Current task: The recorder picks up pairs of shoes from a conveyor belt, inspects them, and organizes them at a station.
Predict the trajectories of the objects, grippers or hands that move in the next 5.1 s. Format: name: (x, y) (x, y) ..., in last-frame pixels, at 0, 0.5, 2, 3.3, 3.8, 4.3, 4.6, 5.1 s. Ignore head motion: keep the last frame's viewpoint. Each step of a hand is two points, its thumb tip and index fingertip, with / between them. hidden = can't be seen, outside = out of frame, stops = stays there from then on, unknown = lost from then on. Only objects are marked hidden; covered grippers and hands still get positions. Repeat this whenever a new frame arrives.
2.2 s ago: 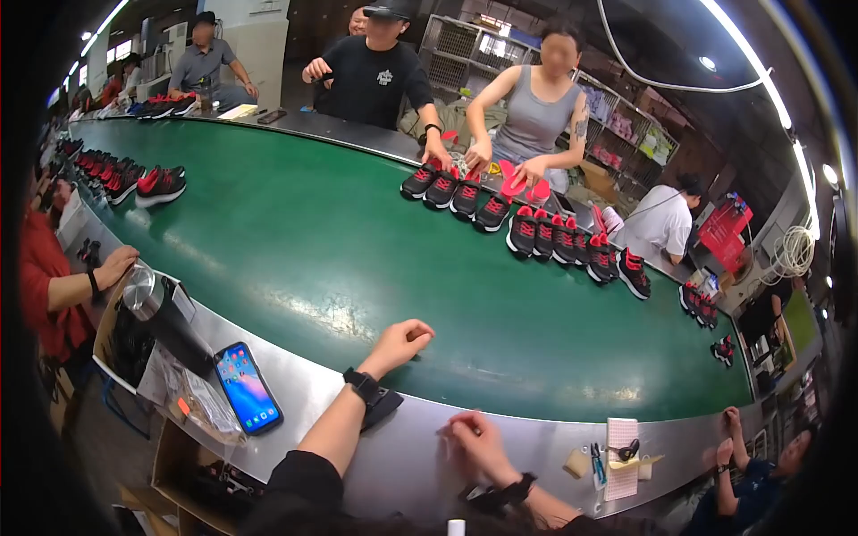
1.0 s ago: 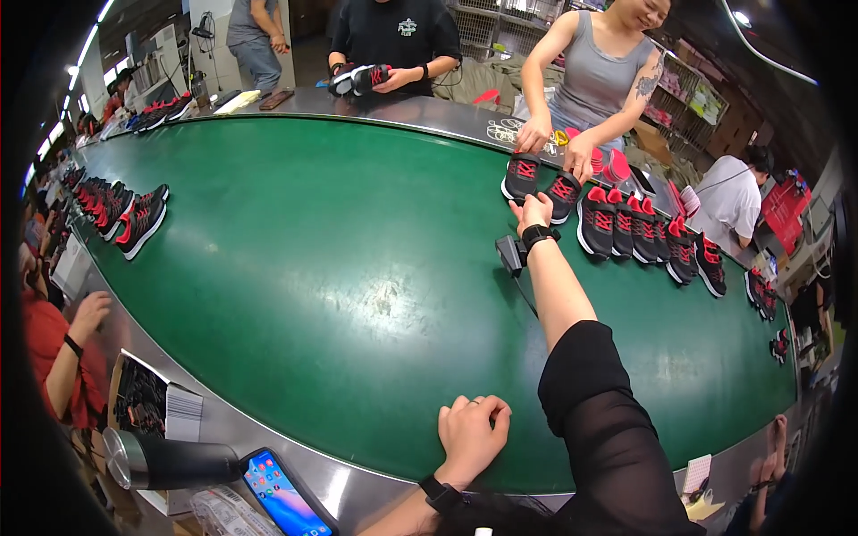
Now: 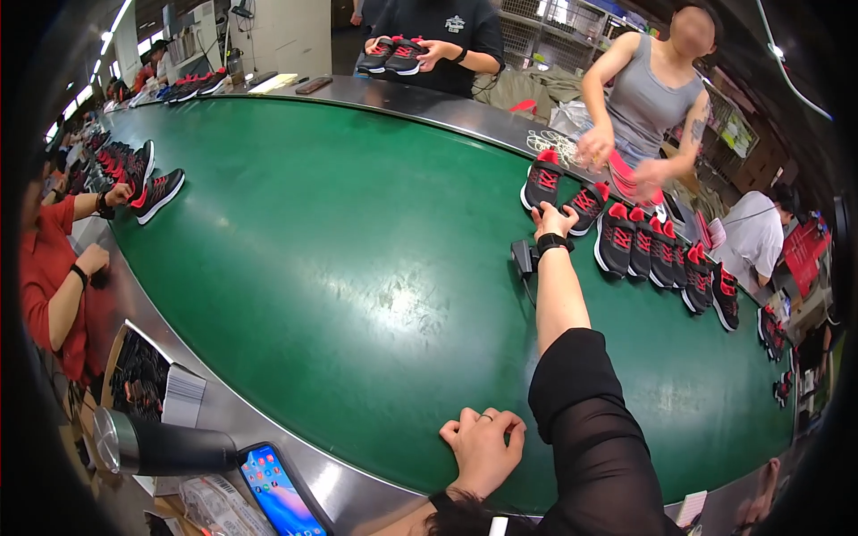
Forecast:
pair of black and red sneakers: (560, 196) (527, 313) (611, 390) (544, 389) (142, 427) (153, 525) stops
left hand: (518, 427)/(518, 430) (468, 392)/(465, 388) (522, 414)/(519, 360) (482, 381)/(475, 376) (486, 386)/(482, 388) (484, 378)/(487, 385) stops
right hand: (541, 203)/(566, 206) (576, 343)/(576, 318) (605, 424)/(632, 381) (519, 407)/(543, 381) (248, 312)/(280, 225) (544, 487)/(564, 464) outside/(614, 511) outside/(611, 505)

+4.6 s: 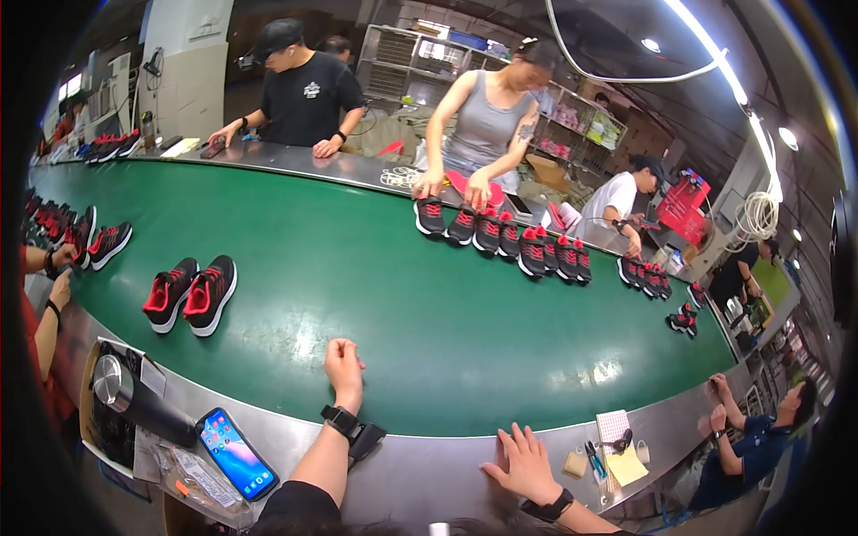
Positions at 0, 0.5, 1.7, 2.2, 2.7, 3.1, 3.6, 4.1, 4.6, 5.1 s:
pair of black and red sneakers: (444, 220) (444, 220) (444, 220) (444, 220) (444, 220) (444, 220) (444, 220) (385, 200) (474, 372) (478, 379)
left hand: (348, 341)/(351, 347) (352, 343)/(355, 346) (358, 342)/(360, 344) (358, 341)/(361, 343) (365, 342)/(367, 344) (369, 347)/(373, 351) (393, 361)/(396, 366) (392, 359)/(395, 366) (363, 351)/(365, 356) (376, 342)/(377, 348)

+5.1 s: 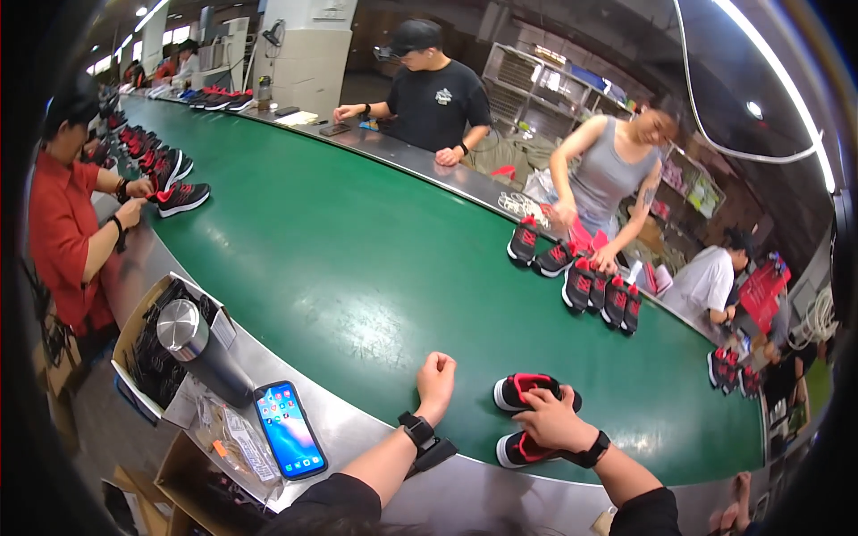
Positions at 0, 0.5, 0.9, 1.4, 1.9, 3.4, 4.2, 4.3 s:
pair of black and red sneakers: (536, 418) (514, 375) (467, 359) (455, 357) (487, 343) (464, 332) (332, 268) (332, 268)
left hand: (450, 359)/(449, 364) (470, 361)/(461, 345) (449, 366)/(424, 338) (423, 366)/(416, 336) (449, 363)/(453, 344) (414, 350)/(412, 342) (414, 352)/(417, 352) (414, 351)/(416, 352)
right hand: (527, 428)/(518, 419) (510, 403)/(508, 401) (497, 374)/(521, 355) (492, 380)/(487, 374) (525, 379)/(508, 367) (429, 361)/(445, 347) (461, 461)/(477, 426) (469, 481)/(488, 442)

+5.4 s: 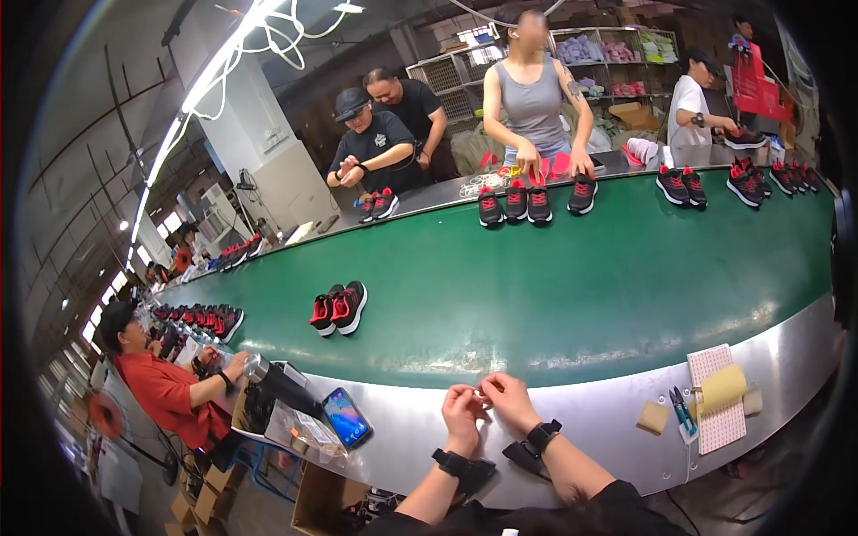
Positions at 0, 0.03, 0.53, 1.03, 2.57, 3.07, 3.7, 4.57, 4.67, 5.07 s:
left hand: (468, 391)/(471, 391) (471, 391)/(473, 390) (484, 386)/(487, 388) (486, 385)/(488, 388) stops

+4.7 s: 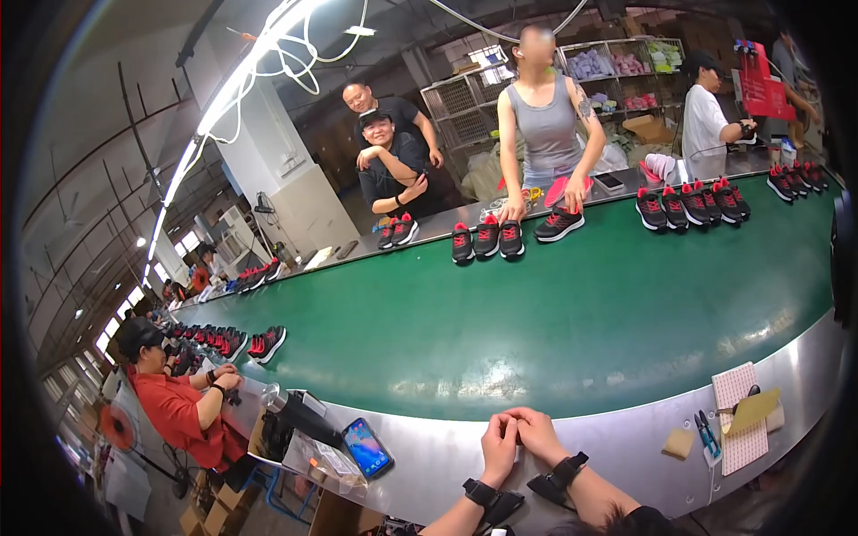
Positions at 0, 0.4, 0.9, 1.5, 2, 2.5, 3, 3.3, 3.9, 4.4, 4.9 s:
pair of black and red sneakers: (535, 232) (535, 232) (535, 232) (535, 232) (535, 232) (535, 232) (535, 232) (535, 232) (445, 245) (489, 317) (471, 324)
left hand: (513, 418)/(514, 421) (514, 418)/(515, 421) (515, 418)/(515, 420) (516, 419)/(516, 422) (516, 418)/(518, 422) (517, 399)/(519, 403) (492, 350)/(494, 354) (501, 352)/(504, 357) (512, 360)/(512, 364) (491, 348)/(483, 343) (467, 352)/(466, 344)
right hand: (518, 419)/(506, 414) (518, 417)/(507, 413) (518, 417)/(508, 413) (521, 420)/(509, 416) (521, 417)/(510, 414) (531, 409)/(523, 404) (514, 347)/(515, 338) (495, 268)/(502, 256) (500, 257)/(509, 244) (536, 311)/(529, 298) (523, 337)/(513, 336)

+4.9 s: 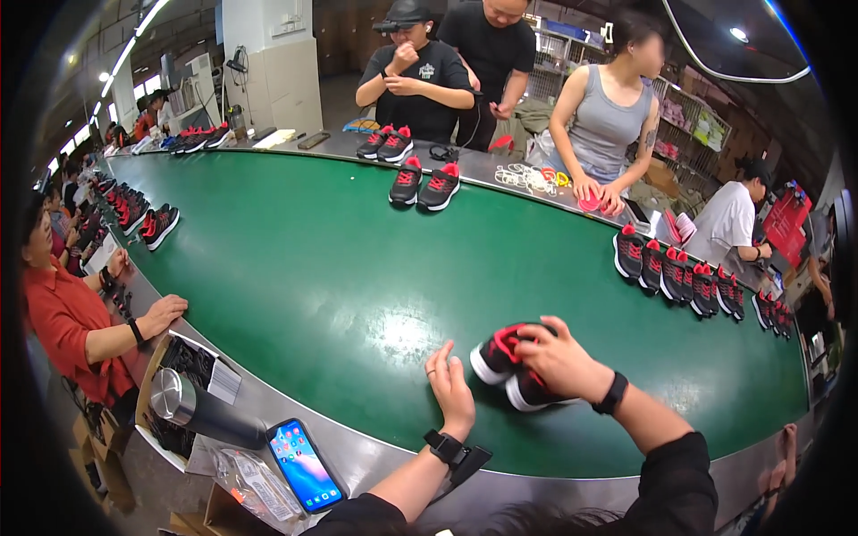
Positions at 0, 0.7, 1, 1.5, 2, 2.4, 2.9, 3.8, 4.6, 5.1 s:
pair of black and red sneakers: (526, 367) (520, 361) (532, 350) (545, 336) (525, 354) (521, 342) (327, 292) stops
brown lollipop with white stick: hidden hidden hidden hidden hidden hidden hidden (610, 443) (532, 340) (606, 394)
left hand: (456, 360)/(453, 344) (480, 377)/(481, 371) (487, 370)/(500, 365) (491, 379)/(488, 334) (489, 364)/(483, 350) (468, 355)/(456, 350) (459, 358)/(442, 358) (471, 356)/(464, 357) (482, 355)/(492, 365) (485, 366)/(490, 375)
right hand: (537, 368)/(525, 361) (553, 386)/(555, 375) (568, 383)/(551, 378) (571, 385)/(597, 347) (566, 380)/(582, 361) (497, 374)/(512, 352) (371, 436)/(312, 414) (642, 390)/(579, 463) (569, 332)/(549, 387) (634, 402)/(591, 421)

